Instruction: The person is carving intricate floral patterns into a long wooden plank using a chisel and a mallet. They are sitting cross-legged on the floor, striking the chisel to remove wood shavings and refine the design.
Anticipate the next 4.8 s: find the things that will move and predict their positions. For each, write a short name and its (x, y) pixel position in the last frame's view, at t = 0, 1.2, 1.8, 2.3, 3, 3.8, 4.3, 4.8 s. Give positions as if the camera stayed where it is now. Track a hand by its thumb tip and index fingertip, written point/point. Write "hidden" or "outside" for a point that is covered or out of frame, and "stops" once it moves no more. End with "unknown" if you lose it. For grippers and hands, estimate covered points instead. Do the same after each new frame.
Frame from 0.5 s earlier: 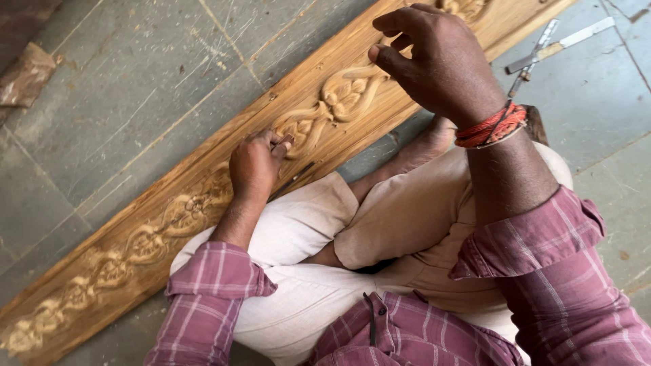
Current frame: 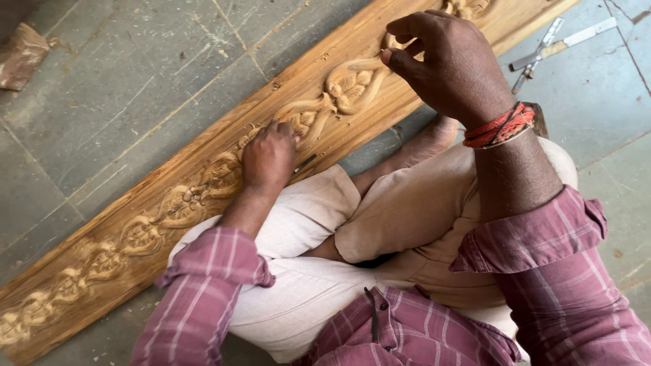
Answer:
small piece of brown sandpaper: (295, 136) (303, 144) (303, 143) (304, 141) (288, 132) (269, 122) (280, 120) (276, 120)
left hand: (295, 132)/(288, 130) (301, 147)/(299, 141) (302, 140)/(301, 141) (303, 141)/(302, 140) (318, 118)/(316, 114) (268, 133)/(266, 130) (282, 122)/(276, 124) (284, 117)/(280, 118)
right hand: (384, 51)/(394, 28) (376, 68)/(385, 46) (368, 82)/(376, 54) (368, 86)/(374, 58) (371, 87)/(375, 57) (376, 90)/(380, 57) (375, 93)/(379, 60) (375, 96)/(378, 61)

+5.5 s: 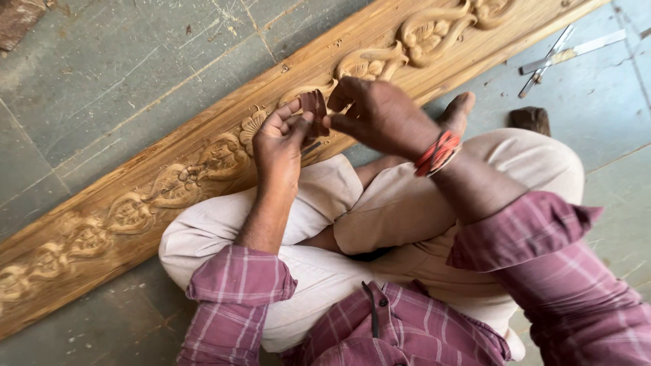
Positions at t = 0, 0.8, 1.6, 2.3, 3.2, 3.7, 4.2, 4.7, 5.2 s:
small piece of brown sandpaper: (314, 111) (323, 108) (310, 110) (313, 90) (326, 115) (323, 101) (321, 94) hidden hidden
left hand: (309, 114)/(303, 99) (314, 120)/(310, 115) (300, 121)/(296, 118) (304, 113)/(306, 99) (317, 116)/(306, 100) (322, 112)/(315, 114) (195, 102)/(187, 85) (213, 92)/(208, 75) (213, 91)/(208, 79)
right hand: (333, 119)/(341, 106) (315, 130)/(307, 104) (327, 106)/(323, 107) (332, 96)/(331, 78) (331, 105)/(331, 100) (333, 100)/(329, 101) (324, 94)/(324, 90) (303, 104)/(306, 98) (293, 103)/(295, 100)

